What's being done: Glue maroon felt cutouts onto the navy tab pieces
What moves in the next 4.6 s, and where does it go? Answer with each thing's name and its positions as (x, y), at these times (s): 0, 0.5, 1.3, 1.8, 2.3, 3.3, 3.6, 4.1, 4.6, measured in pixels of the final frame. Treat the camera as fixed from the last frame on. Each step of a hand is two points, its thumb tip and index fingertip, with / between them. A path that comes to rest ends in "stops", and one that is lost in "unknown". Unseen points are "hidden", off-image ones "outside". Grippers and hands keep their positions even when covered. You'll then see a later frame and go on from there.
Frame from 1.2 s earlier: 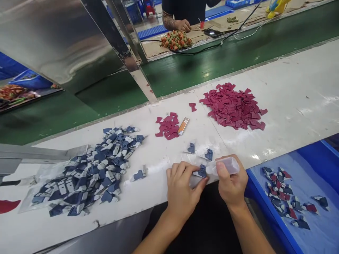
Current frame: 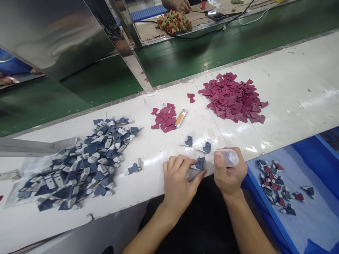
translucent glue bottle: (226, 158) (225, 161) (201, 125) (201, 121) stops
navy and white tab piece: (199, 164) (198, 164) (196, 163) (196, 163) (198, 164) (201, 167) (200, 167) (205, 171) (226, 179)
maroon felt cutout: hidden hidden hidden hidden (226, 127) (203, 164) (202, 165) (204, 174) (222, 183)
left hand: (201, 169)/(198, 164) (201, 169)/(197, 164) (197, 166)/(194, 163) (195, 165)/(192, 163) unknown
right hand: (215, 152)/(217, 156) (217, 156)/(218, 157) (195, 126)/(200, 113) (222, 111)/(223, 111) (226, 126)/(223, 131) (202, 162)/(204, 164) (202, 162)/(207, 167) (203, 167)/(209, 177) (229, 175)/(229, 195)

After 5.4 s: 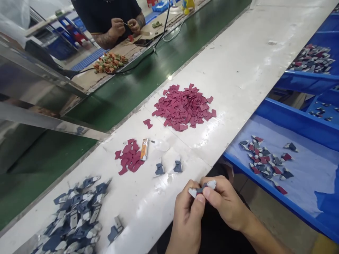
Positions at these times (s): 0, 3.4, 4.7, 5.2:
navy and white tab piece: (202, 188) (195, 144) stops
navy and white tab piece: (177, 167) (177, 167) (180, 174) (180, 174)
maroon felt cutout: (200, 194) (197, 142) stops
left hand: (200, 189)/(198, 204) (173, 185)/(170, 178) (178, 178)/(178, 174) (177, 178)/(183, 177)
right hand: (199, 188)/(215, 202) (182, 170)/(185, 174) (182, 167)/(186, 168) (179, 163)/(186, 171)

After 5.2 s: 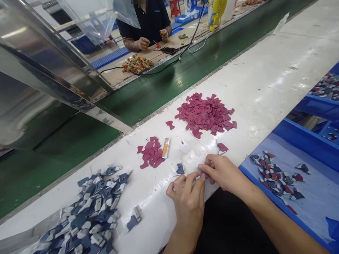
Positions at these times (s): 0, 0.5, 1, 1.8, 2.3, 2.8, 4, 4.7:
navy and white tab piece: (201, 174) (203, 172) (201, 169) (197, 167) (197, 167) (197, 167) (208, 155) (208, 155)
navy and white tab piece: (180, 169) (180, 169) (180, 169) (180, 169) (180, 169) (180, 169) (179, 171) (196, 173)
maroon felt cutout: (203, 174) (204, 172) (202, 169) (199, 167) (198, 167) (198, 166) (210, 154) (210, 154)
maroon felt cutout: hidden hidden hidden hidden (214, 133) (216, 167) (204, 194) (205, 171)
left hand: (199, 178)/(205, 177) (201, 177)/(206, 177) (199, 176)/(200, 171) (196, 176)/(202, 168) unknown
right hand: (200, 164)/(206, 172) (202, 165)/(207, 172) (202, 170)/(206, 169) (211, 128)/(214, 130) (217, 131)/(220, 137) (217, 174)/(215, 178) (200, 193)/(211, 197) (204, 170)/(207, 172)

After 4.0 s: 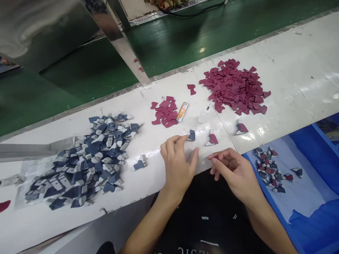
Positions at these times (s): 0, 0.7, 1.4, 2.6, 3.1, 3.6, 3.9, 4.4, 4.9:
navy and white tab piece: (191, 135) (204, 144) (207, 147) (207, 148) (207, 146) (207, 146) (207, 144) (208, 143) (205, 144)
maroon felt cutout: (213, 160) (220, 141) (212, 146) (209, 147) (209, 144) stops
left hand: (195, 149)/(189, 139) (208, 147)/(206, 143) (211, 150)/(208, 147) (206, 149)/(210, 153) (207, 150)/(210, 152) (207, 149)/(206, 144) (207, 149)/(206, 141) (209, 150)/(212, 146) (207, 149)/(211, 149)
right hand: (210, 158)/(217, 164) (220, 140)/(220, 144) (211, 142)/(214, 151) (205, 139)/(216, 151) (211, 145)/(217, 157) (210, 143)/(216, 157) (204, 144)/(215, 157) (214, 141)/(217, 153) (239, 134)/(237, 137)

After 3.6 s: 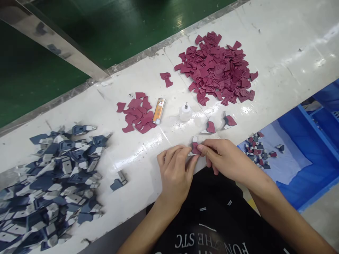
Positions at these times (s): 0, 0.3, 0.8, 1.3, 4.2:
navy and white tab piece: (118, 182) (118, 182) (118, 182) (118, 182) (133, 175)
left hand: (194, 153)/(192, 150) (193, 153)/(191, 146) (196, 153)/(199, 150) (194, 153)/(199, 152) (145, 166)/(137, 153)
right hand: (196, 147)/(205, 161) (190, 147)/(204, 160) (201, 143)/(205, 156) (227, 132)/(225, 135) unknown

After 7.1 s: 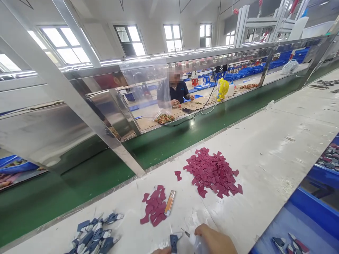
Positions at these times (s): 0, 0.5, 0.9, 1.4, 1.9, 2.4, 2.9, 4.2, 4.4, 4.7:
translucent glue bottle: hidden (214, 242) (219, 249) (227, 249) (237, 242) (233, 249) (230, 248) (227, 241) (229, 244) (226, 247)
navy and white tab piece: (185, 236) (191, 233) (197, 235) (199, 232) stops
navy and white tab piece: (151, 249) (151, 249) (151, 249) outside outside outside stops

